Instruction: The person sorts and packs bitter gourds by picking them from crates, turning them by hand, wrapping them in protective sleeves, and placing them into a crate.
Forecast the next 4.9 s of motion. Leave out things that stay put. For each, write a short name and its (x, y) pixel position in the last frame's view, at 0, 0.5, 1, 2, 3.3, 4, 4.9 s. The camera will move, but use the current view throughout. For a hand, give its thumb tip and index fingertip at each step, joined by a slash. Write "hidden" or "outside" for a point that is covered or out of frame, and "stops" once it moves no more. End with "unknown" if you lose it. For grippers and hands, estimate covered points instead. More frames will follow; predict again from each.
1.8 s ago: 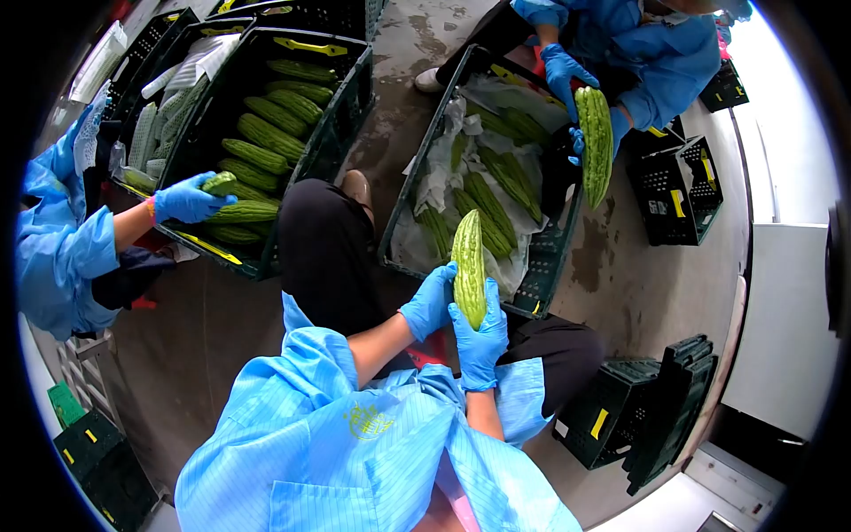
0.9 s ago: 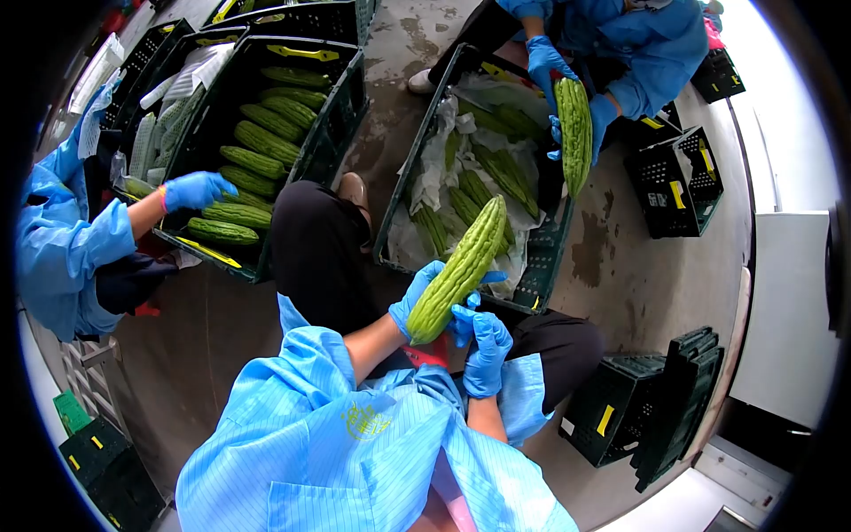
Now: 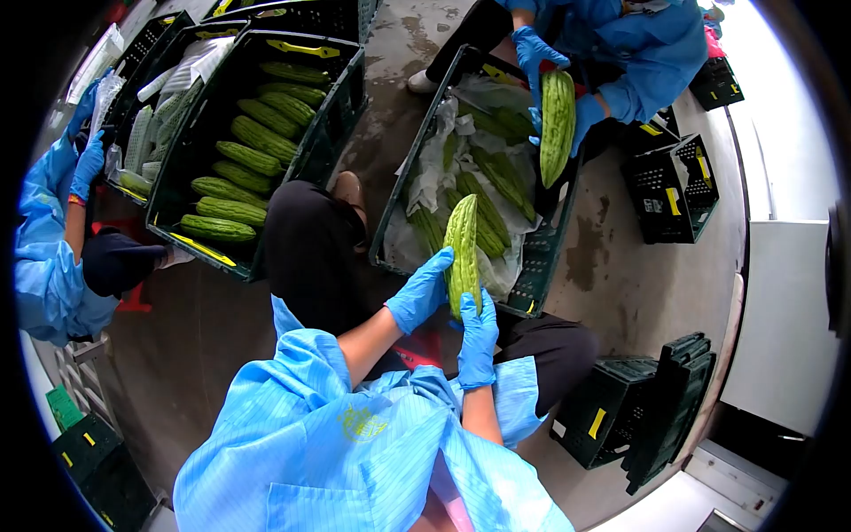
pale green bitter gourd: (463, 257) (462, 260) (453, 253) (234, 250) (222, 247) (207, 231) (204, 231)
left hand: (450, 252)/(468, 254) (444, 248)/(465, 253) (449, 243)/(464, 253) (213, 255)/(231, 243) (222, 256)/(200, 239) (198, 234)/(182, 234) (196, 238)/(181, 233)
right hand: (468, 296)/(474, 284) (472, 295)/(474, 285) (478, 298)/(474, 282) (446, 256)/(452, 258) stops

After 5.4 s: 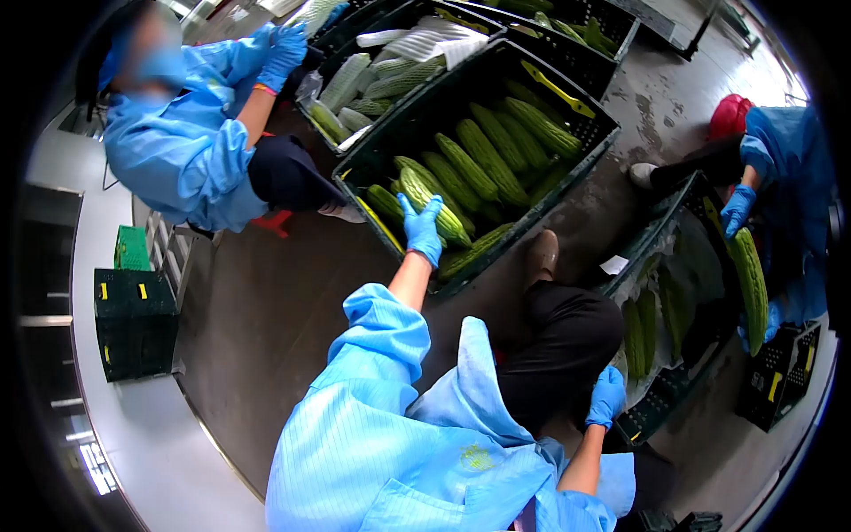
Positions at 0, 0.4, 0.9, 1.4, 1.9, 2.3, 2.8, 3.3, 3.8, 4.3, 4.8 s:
pale green bitter gourd: (433, 206) (441, 188) stops
left hand: (440, 199)/(403, 193) (442, 200)/(408, 197) (521, 273)/(524, 266) (528, 301)/(532, 293) (523, 287)/(522, 281) (520, 284)/(506, 281) (466, 406)/(454, 398) (596, 413)/(599, 402) (604, 395)/(598, 386) (607, 390)/(599, 384) (599, 305)/(592, 289)
right hand: (607, 367)/(608, 369) (608, 367)/(607, 368) (607, 366)/(607, 368) (609, 368)/(605, 374) (609, 369)/(605, 372) (611, 371)/(604, 377) (611, 372)/(604, 377) (683, 455)/(692, 452) (643, 525)/outside (574, 515)/(574, 522) (653, 441)/(654, 436)

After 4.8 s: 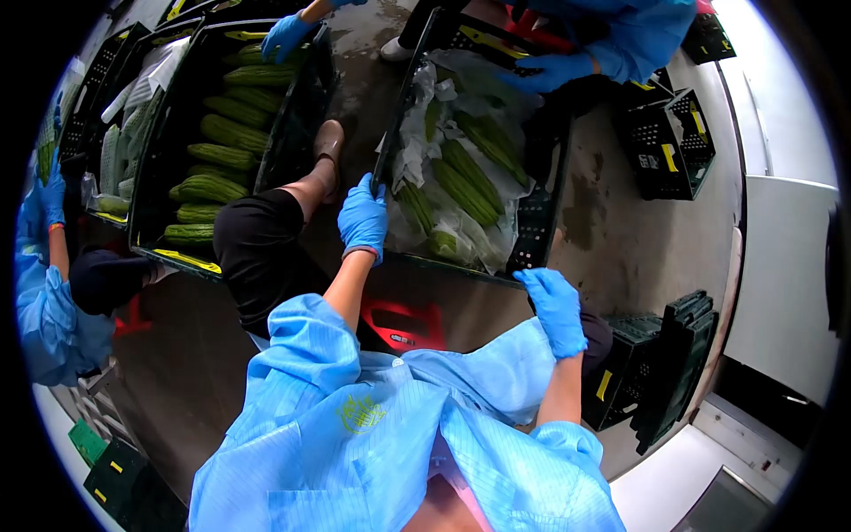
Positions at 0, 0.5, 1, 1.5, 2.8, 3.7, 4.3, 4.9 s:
green bitter gourd: (465, 194) (456, 187) (457, 186) (476, 184) (466, 171) (509, 151) (496, 158) (509, 153)
left hand: (382, 186)/(368, 177) (379, 188)/(368, 175) (379, 189)/(368, 177) (370, 192)/(368, 182) (372, 193)/(368, 183) (461, 87)/(488, 109) (461, 94)/(492, 103) (498, 110)/(504, 98)
right hand: (528, 278)/(528, 271) (463, 208)/(479, 189) (458, 208)/(479, 195) (479, 199)/(496, 193) (484, 194)/(449, 195) (542, 147)/(493, 148) (520, 157)/(493, 167) (529, 155)/(505, 160)

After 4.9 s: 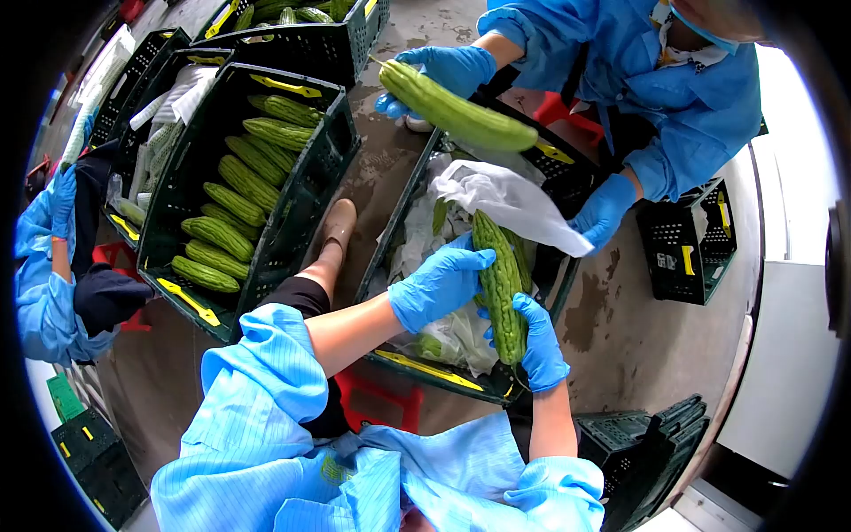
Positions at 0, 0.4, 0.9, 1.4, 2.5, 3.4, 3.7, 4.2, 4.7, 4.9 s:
green bitter gourd: (500, 287) (507, 286) (495, 283) (496, 277) (480, 281) (432, 294) (352, 216) hidden hidden hidden
large green bitter gourd: (437, 344) (437, 344) (437, 344) (437, 344) (437, 344) (437, 344) (437, 344) (437, 344) (451, 351) (453, 353)
left hand: (490, 253)/(504, 228) (502, 253)/(511, 228) (493, 233)/(498, 218) (498, 246)/(503, 217) (484, 235)/(490, 216) (454, 289)/(469, 302) (364, 190)/(383, 210) (414, 211)/(428, 226) (443, 364)/(443, 339) (451, 370)/(439, 342)
right hand: (518, 298)/(495, 293) (526, 295)/(502, 288) (514, 293)/(494, 286) (517, 286)/(492, 277) (506, 285)/(472, 290) (470, 305)/(463, 298) (491, 287)/(480, 281) (557, 277)/(541, 272) (636, 295)/(613, 286) (635, 295)/(610, 287)

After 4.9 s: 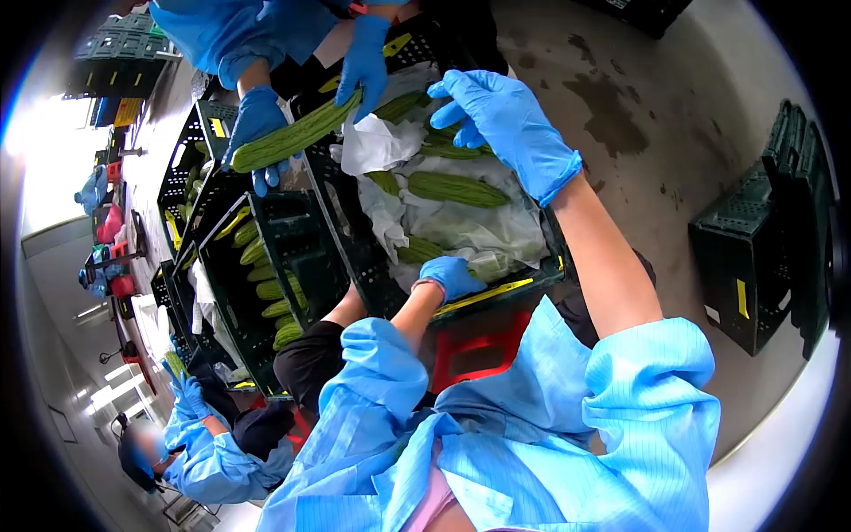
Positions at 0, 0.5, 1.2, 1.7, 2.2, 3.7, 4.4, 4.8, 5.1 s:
large green bitter gourd: (489, 266) (429, 277) (437, 216) (430, 205) (427, 216) (432, 208) (433, 203) (425, 199) (443, 195)
translucent white plastic sleeve: (500, 263) (440, 270) (444, 206) (439, 193) (445, 164) (432, 199) stops
left hand: (484, 287)/(463, 269) (399, 293)/(399, 291) (376, 258)/(409, 252) (399, 284)/(392, 231) (394, 282)/(393, 234) (399, 284)/(422, 250) (423, 284)/(421, 252) (418, 280)/(426, 250) (440, 279)/(438, 247)
right hand: (451, 76)/(440, 99) (432, 152)/(460, 162) (450, 100)/(464, 107) (437, 80)/(441, 100) (445, 52)/(444, 59) (422, 111)/(417, 110) (412, 138)/(401, 107) (380, 135)/(385, 106) (413, 142)/(401, 103)

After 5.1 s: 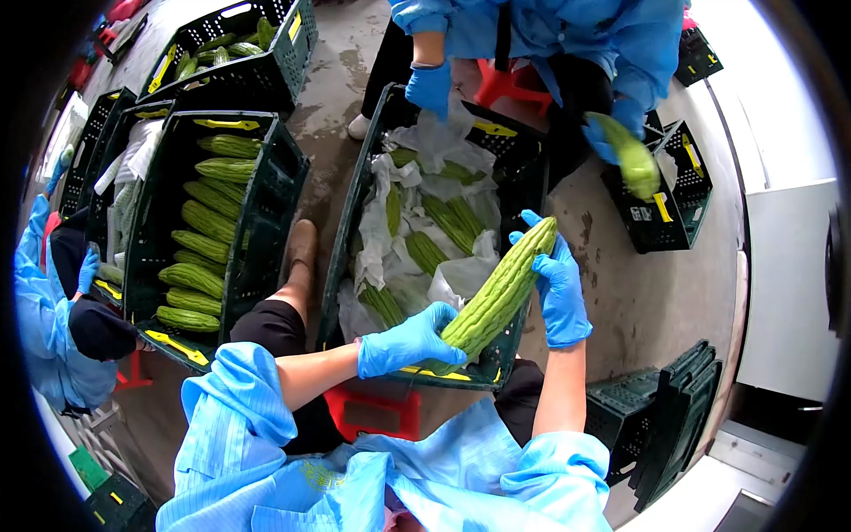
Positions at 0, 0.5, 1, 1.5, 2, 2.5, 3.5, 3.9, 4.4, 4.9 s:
large green bitter gourd: (496, 295) (504, 293) (503, 290) (497, 298) (493, 312) (488, 298) (448, 302) (435, 322) (441, 313) (436, 311)
left hand: (465, 359)/(461, 328) (468, 359)/(463, 323) (464, 356)/(455, 315) (464, 354)/(466, 327) (442, 343)/(481, 351) (480, 319)/(480, 299) (445, 282)/(464, 296) (438, 285)/(473, 313) (432, 265)/(470, 293) (427, 261)/(464, 290)
right hand: (535, 260)/(534, 219) (539, 263)/(538, 221) (543, 264)/(539, 223) (547, 237)/(535, 224) (570, 234)/(539, 229) (564, 236)/(538, 227) (485, 233)/(480, 237) (486, 231)/(467, 236) (484, 234)/(472, 228) (450, 252)/(476, 220)

